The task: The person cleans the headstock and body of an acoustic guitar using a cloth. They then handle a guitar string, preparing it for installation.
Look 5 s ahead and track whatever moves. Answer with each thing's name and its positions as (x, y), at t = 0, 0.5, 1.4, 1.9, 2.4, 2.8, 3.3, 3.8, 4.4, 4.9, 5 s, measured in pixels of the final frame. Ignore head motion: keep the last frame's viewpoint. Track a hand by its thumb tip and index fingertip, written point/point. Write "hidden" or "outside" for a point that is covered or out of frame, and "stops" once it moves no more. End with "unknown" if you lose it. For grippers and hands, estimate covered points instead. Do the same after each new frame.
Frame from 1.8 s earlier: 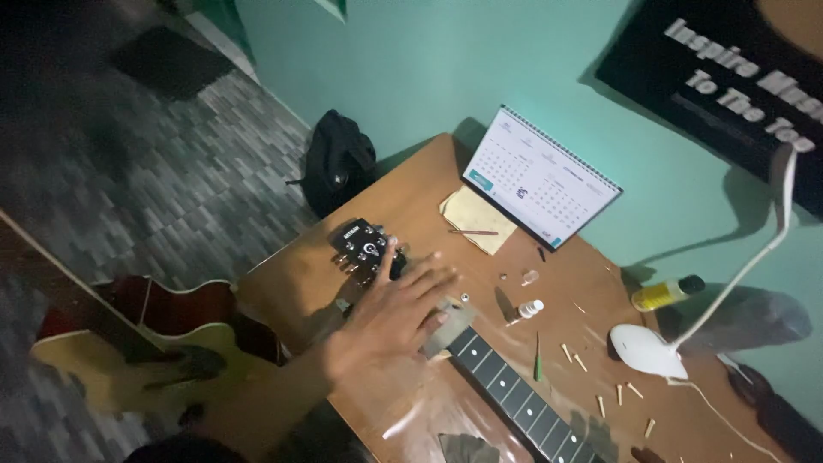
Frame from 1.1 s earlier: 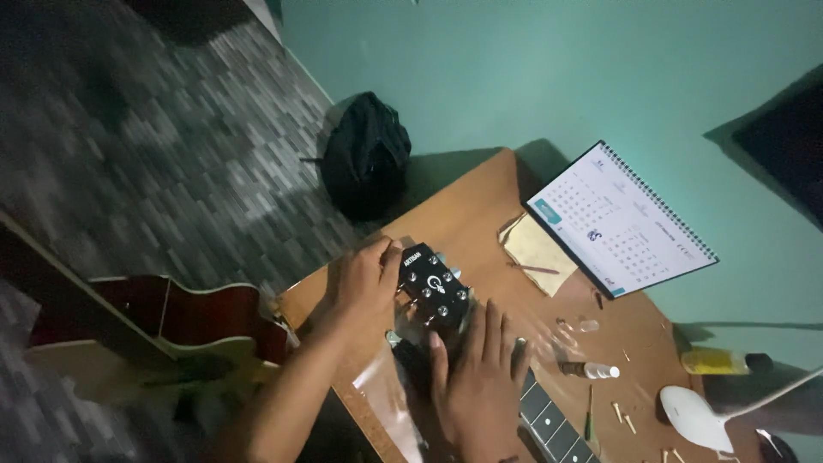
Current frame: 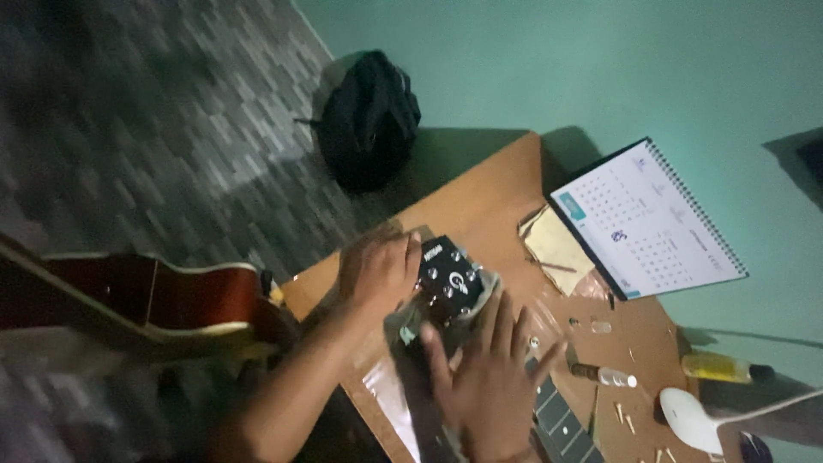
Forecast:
grey-green cleaning cloth: (482, 302) (493, 305) (478, 291) (470, 283) (475, 279) (464, 275) (465, 266) (457, 263) (429, 238) (423, 226) (436, 226)
left hand: (418, 238)/(410, 256) (420, 241)/(411, 258) (415, 237)/(411, 253) (416, 238)/(408, 261) (415, 237)/(409, 257) (416, 237)/(412, 251) (414, 238)/(405, 258) (411, 237)/(406, 252) (409, 244)/(399, 268) (415, 231)/(407, 271) (419, 233)/(406, 276)
right hand: (423, 327)/(498, 291) (402, 336)/(495, 301) (428, 286)/(480, 276) (372, 313)/(463, 280) (375, 308)/(466, 278) (406, 301)/(450, 273) (369, 290)/(443, 247) (383, 275)/(452, 241) (429, 257)/(432, 246) (422, 231)/(421, 236) (439, 233)/(432, 236)

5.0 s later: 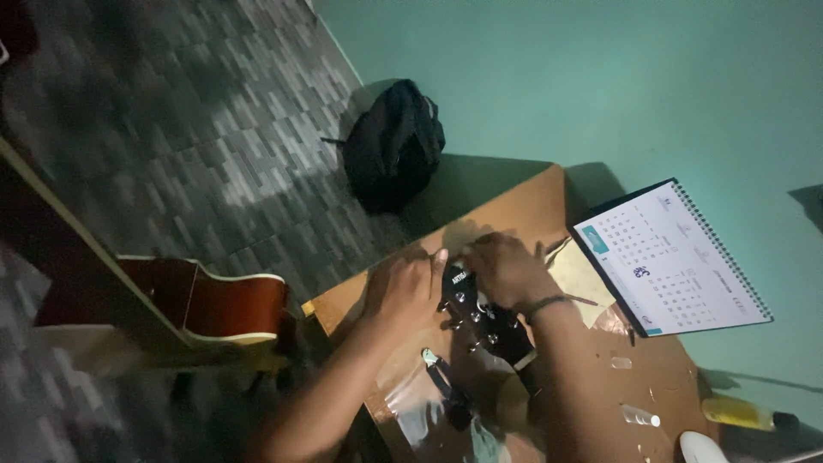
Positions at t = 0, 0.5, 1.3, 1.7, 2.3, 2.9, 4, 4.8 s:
grey-green cleaning cloth: (463, 251) (448, 262) (453, 290) (471, 314) (510, 323) (456, 264) (520, 354) outside
left hand: (446, 257)/(429, 298) (416, 238)/(411, 236) (438, 252)/(449, 250) (439, 255)/(451, 257) (452, 262)/(443, 283) (447, 261)/(438, 282) (447, 262)/(433, 287) (454, 277)/(443, 269)
right hand: (467, 258)/(458, 261) (456, 302)/(452, 291) (459, 329)/(453, 315) (482, 368)/(474, 338) (528, 326)/(526, 321) (458, 257)/(470, 273) (548, 351)/(534, 344) outside

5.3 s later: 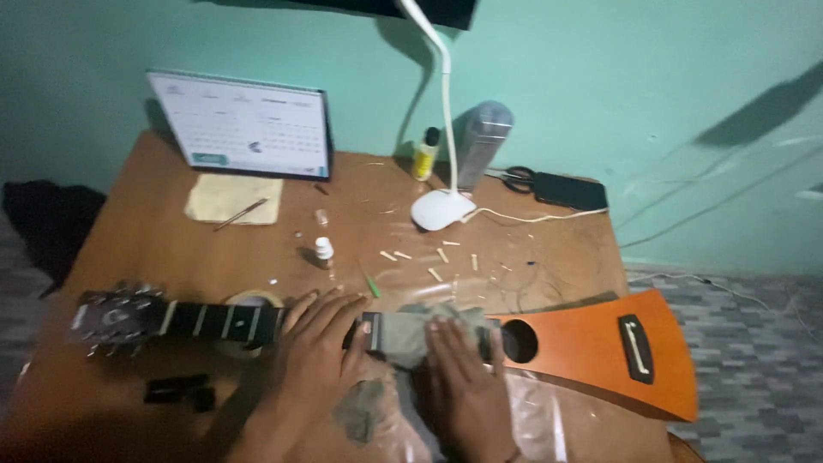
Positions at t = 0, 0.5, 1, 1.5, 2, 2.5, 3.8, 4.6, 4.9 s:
grey-green cleaning cloth: (427, 334) (534, 332) (589, 360) (675, 324) (683, 412) (576, 389) (532, 382) (495, 392) (644, 420)
left hand: (361, 327)/(367, 303) (480, 329)/(481, 303) (544, 331)/(531, 318) (531, 332)/(523, 311) (538, 329)/(536, 309) (527, 336)/(518, 320) (532, 334)/(519, 322) (508, 334)/(512, 323) (513, 337)/(515, 322)
right hand: (431, 363)/(426, 330) (522, 352)/(535, 313) (600, 403)/(611, 371) (675, 348)/(668, 316) (681, 434)/(685, 413) (563, 406)/(574, 388) (520, 398)/(532, 369) (573, 387)/(534, 402) (637, 407)/(640, 407)

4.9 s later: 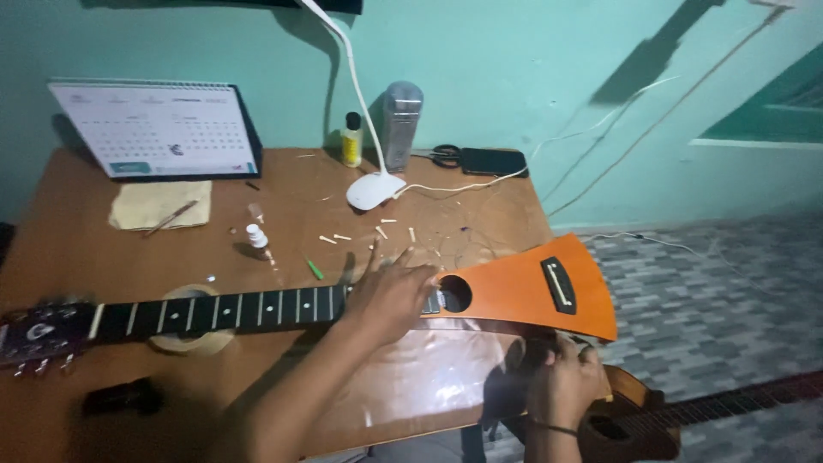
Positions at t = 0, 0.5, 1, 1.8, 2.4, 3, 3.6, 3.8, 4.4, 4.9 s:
grey-green cleaning cloth: (566, 345) (614, 284) (588, 235) (480, 246) (365, 262) (403, 275) (422, 298) (423, 299) (404, 276) (525, 261)
left hand: (433, 284)/(438, 274) (438, 286)/(437, 268) (441, 283)/(439, 263) (436, 293)/(422, 280) (410, 336)/(411, 321) (401, 344)/(386, 314) (348, 331)/(331, 293) (343, 331)/(329, 295) (351, 334)/(337, 292) (350, 342)/(338, 294)
right hand: (559, 335)/(562, 334) (629, 265)/(600, 274) (590, 220)/(584, 248) (501, 238)/(512, 262) (381, 261)/(383, 289) (407, 268)/(428, 298) (352, 362)/(372, 290) (357, 345)/(371, 284) (376, 274)/(410, 307) (512, 254)/(514, 274)

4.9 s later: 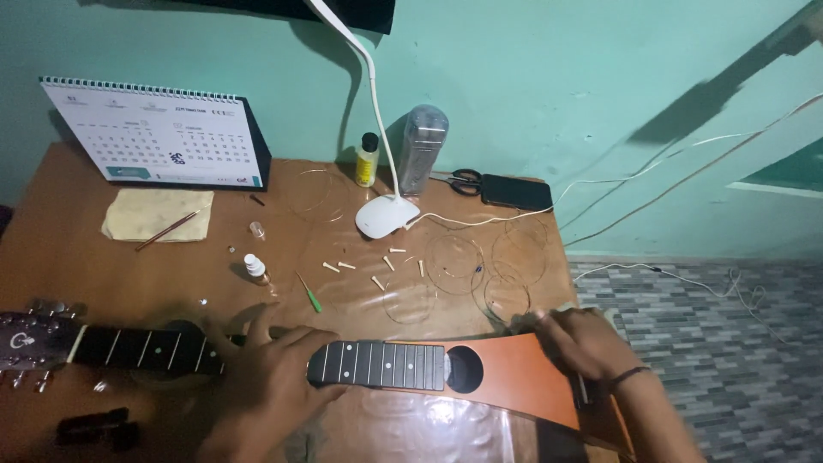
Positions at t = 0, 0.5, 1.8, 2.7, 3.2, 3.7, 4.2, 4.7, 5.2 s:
grey-green cleaning cloth: (547, 322) (583, 334) (478, 358) (509, 360) (477, 341) (505, 369) (446, 368) (540, 377) (631, 427)
left hand: (344, 393)/(336, 339) (346, 395)/(337, 342) (347, 399)/(341, 341) (346, 397)/(338, 340) (353, 386)/(343, 334) (392, 406)/(388, 326) (384, 396)/(382, 341) (388, 400)/(391, 340) (496, 422)/(486, 337)
right hand: (533, 313)/(532, 331) (517, 325)/(514, 343) (416, 399)/(449, 337) (480, 392)/(475, 343) (449, 383)/(441, 334) (459, 417)/(482, 370) (409, 428)/(411, 398) (491, 430)/(518, 387) (573, 459)/(617, 424)

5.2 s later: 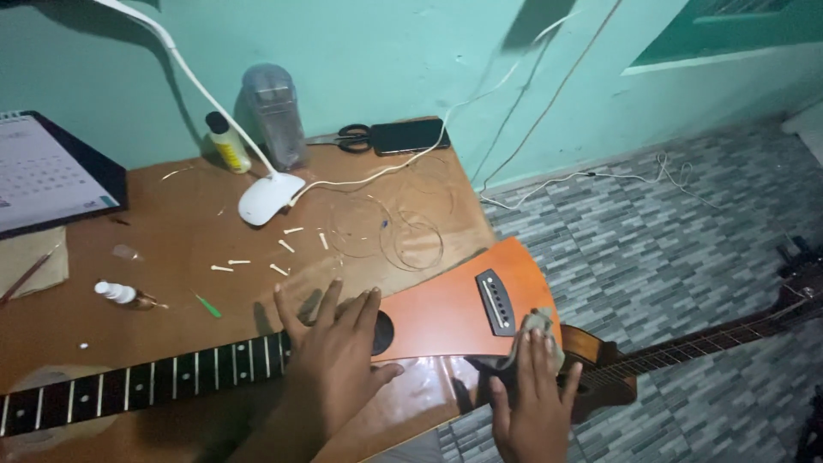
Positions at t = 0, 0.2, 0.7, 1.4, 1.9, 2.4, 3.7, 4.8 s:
grey-green cleaning cloth: (535, 334) (525, 338) (548, 315) (509, 245) (321, 317) (226, 462) (251, 451) (231, 446)
left hand: (403, 372)/(375, 294) (429, 373)/(398, 288) (450, 367)/(430, 281) (409, 364)/(371, 287) (61, 391)/(202, 297) outside/(277, 457) outside outside
right hand: (490, 381)/(522, 336) (460, 383)/(498, 337) (522, 349)/(529, 304) (516, 261)/(509, 253) (346, 323)/(332, 308) outside/(261, 434) outside outside

